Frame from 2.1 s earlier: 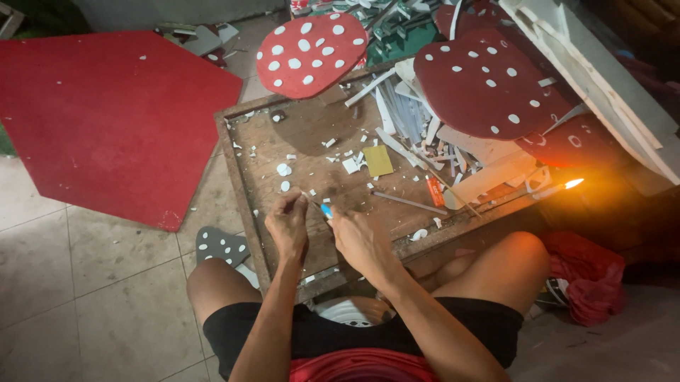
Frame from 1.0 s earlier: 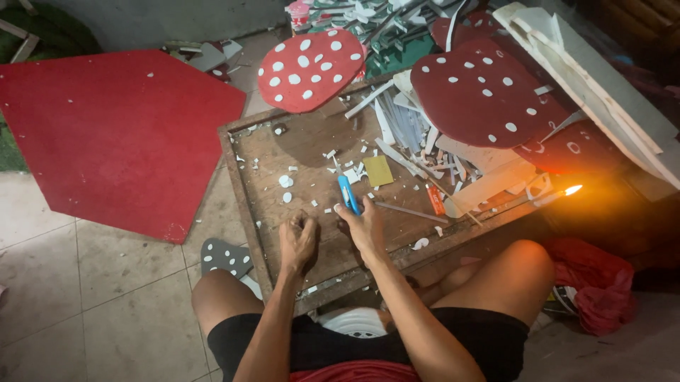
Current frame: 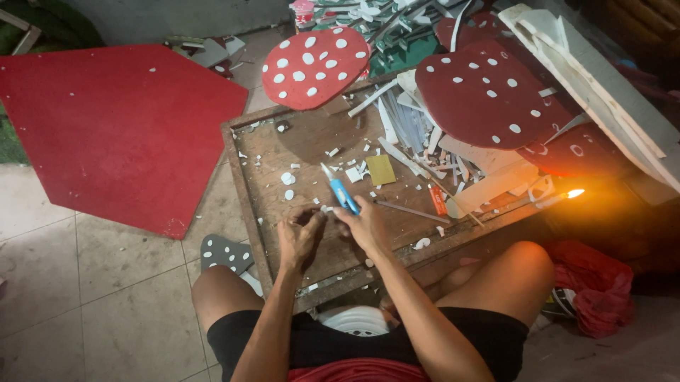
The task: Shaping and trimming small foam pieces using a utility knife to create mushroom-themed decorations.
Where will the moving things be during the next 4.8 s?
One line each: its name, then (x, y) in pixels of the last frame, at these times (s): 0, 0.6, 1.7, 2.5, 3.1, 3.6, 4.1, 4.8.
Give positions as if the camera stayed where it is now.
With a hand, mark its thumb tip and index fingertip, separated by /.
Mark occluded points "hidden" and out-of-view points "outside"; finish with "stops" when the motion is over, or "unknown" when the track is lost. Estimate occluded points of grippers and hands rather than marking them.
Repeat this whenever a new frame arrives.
blue utility knife: (343, 196) (336, 220) (345, 208) (347, 205) (371, 217) stops
yellow sandpaper square: (380, 169) (380, 169) (380, 169) (380, 169) (380, 160) (379, 187) (356, 179) (340, 186)
small white foam oval: (325, 209) (318, 207) (312, 203) (310, 204) (310, 202) (311, 203) (346, 192) (336, 194)
left hand: (325, 214)/(324, 209) (319, 214)/(316, 208) (314, 211)/(312, 203) (310, 208)/(309, 202) (308, 208)/(308, 201) (311, 206)/(307, 201) (344, 196)/(339, 193) (337, 195)/(332, 191)
right hand: (331, 211)/(341, 206) (348, 235)/(338, 220) (347, 221)/(345, 208) (353, 221)/(352, 204) (383, 167)/(393, 160) (387, 185)/(380, 169) (342, 170)/(337, 168) (331, 185)/(321, 197)

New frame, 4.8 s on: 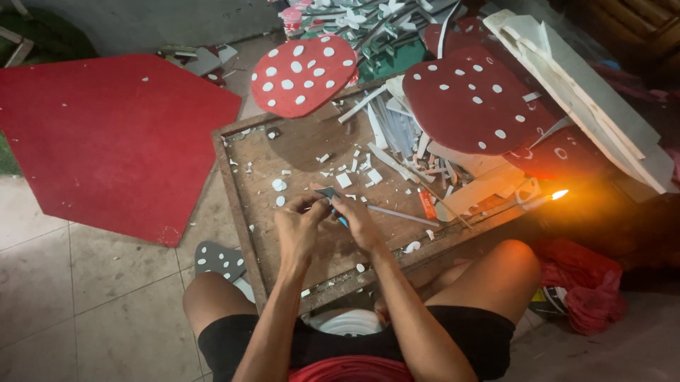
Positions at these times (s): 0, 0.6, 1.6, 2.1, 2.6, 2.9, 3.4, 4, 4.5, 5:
blue utility knife: (343, 221) (343, 221) (343, 221) (343, 221) (343, 221) (343, 221) (343, 221) (343, 221) (343, 221) (328, 226)
yellow sandpaper square: (328, 194) (328, 195) (326, 194) (320, 190) (315, 191) (315, 186) (309, 189) (308, 183) (357, 183) (388, 183)
small white foam oval: (326, 202) (323, 199) (311, 189) (313, 187) (305, 185) (311, 183) (306, 186) (305, 182) (285, 184) (275, 213)
left hand: (327, 203)/(323, 198) (323, 200)/(319, 199) (313, 194)/(307, 188) (313, 190)/(308, 190) (304, 187)/(299, 184) (312, 186)/(306, 180) (307, 190)/(302, 184) (306, 183)/(300, 177) (283, 187)/(278, 183) (274, 213)/(264, 210)
right hand: (320, 193)/(311, 205) (326, 201)/(313, 191) (321, 199)/(309, 190) (322, 195)/(310, 179) (315, 194)/(298, 190) (310, 188)/(301, 177) (313, 186)/(304, 168) (307, 192)/(302, 166) (340, 213)/(329, 192) (341, 238)/(351, 218)

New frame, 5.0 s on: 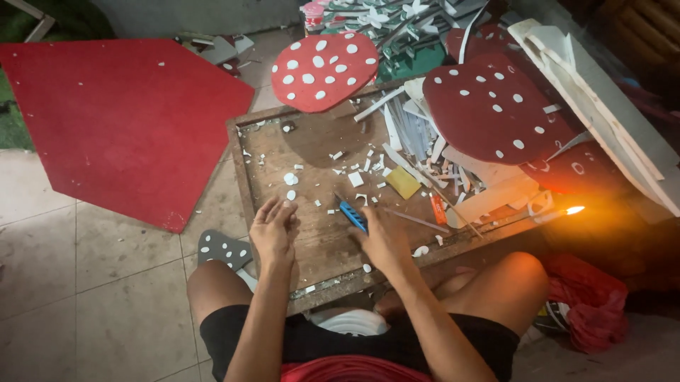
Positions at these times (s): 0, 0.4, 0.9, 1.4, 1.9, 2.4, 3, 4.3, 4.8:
blue utility knife: (354, 216) (347, 210) (336, 229) (330, 224) (329, 226) (329, 225) (325, 222) (327, 224) (346, 232)
small white foam oval: (287, 204) (291, 208) (311, 211) (314, 206) stops
left hand: (287, 204)/(276, 199) (293, 213)/(287, 206) (308, 215)/(308, 206) stops
right hand: (351, 233)/(362, 213) (352, 228)/(358, 223) (339, 248)/(337, 226) (339, 257)/(330, 224) (338, 257)/(327, 224) (337, 256)/(327, 225) (332, 250)/(322, 219) (335, 248)/(325, 221) (352, 258)/(345, 227)

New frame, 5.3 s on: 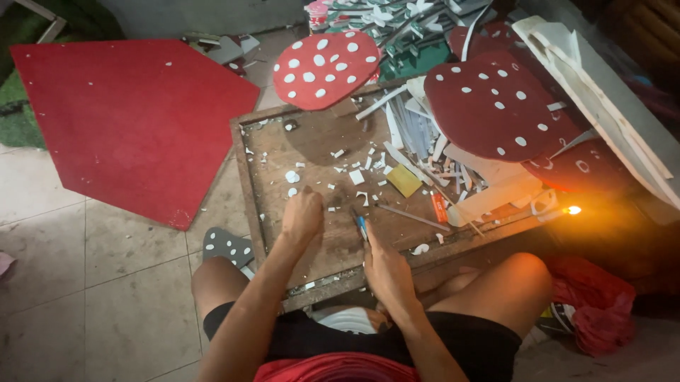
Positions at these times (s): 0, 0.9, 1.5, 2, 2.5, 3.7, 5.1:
blue utility knife: (361, 225) (357, 213) (372, 218) (375, 217) (367, 208) (346, 227) (332, 217)
small white foam oval: (305, 195) (292, 178) (295, 178) (298, 177) (298, 177) hidden hidden
white foam square: (356, 176) (356, 176) (356, 176) (356, 176) (356, 176) (299, 187) (322, 201)
left hand: (317, 208)/(316, 209) (284, 181)/(287, 171) (311, 173)/(310, 170) (368, 204)/(367, 201) (352, 216)/(348, 219) (298, 195)/(288, 189) (319, 207)/(318, 200)
right hand: (367, 249)/(365, 222) (361, 234)/(362, 210) (369, 229)/(378, 220) (373, 240)/(367, 202) (368, 229)/(366, 213) (348, 241)/(351, 235) (337, 238)/(338, 217)

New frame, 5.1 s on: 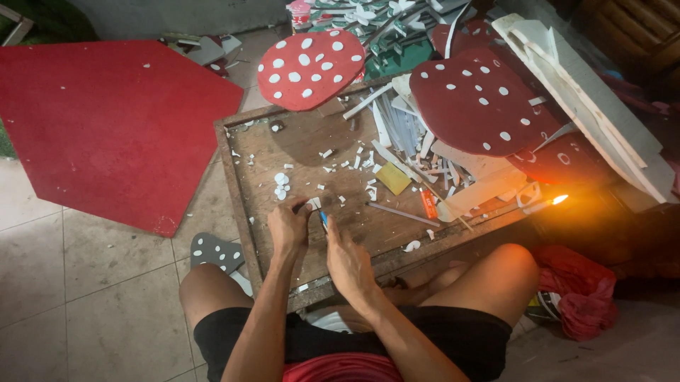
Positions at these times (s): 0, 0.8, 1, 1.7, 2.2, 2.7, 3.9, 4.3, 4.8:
right hand: (330, 240)/(330, 219) (331, 245)/(327, 223) (334, 248)/(331, 227) (333, 229)/(329, 212) (330, 227)/(328, 212) (334, 218)/(328, 203) (325, 230)/(329, 217) (332, 225)/(331, 209) (336, 232)/(329, 204)

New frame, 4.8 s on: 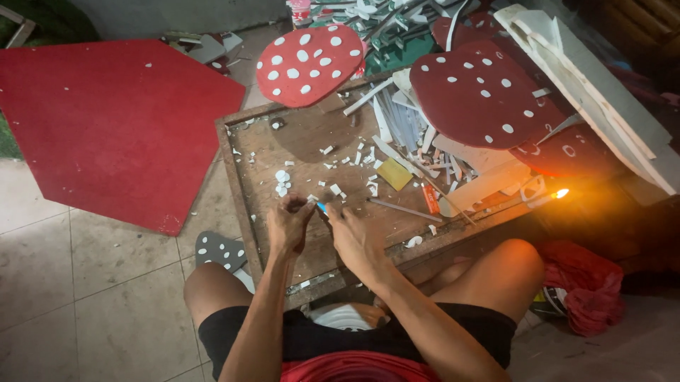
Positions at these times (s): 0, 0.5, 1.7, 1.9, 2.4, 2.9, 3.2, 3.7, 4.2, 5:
right hand: (338, 229)/(330, 201) (335, 219)/(333, 205) (327, 218)/(327, 210) (328, 216)/(324, 206) (325, 220)/(324, 212) (329, 222)/(327, 213) (326, 222)/(327, 213) (331, 221)/(329, 212) (330, 224)/(327, 213) (332, 217)/(328, 203)

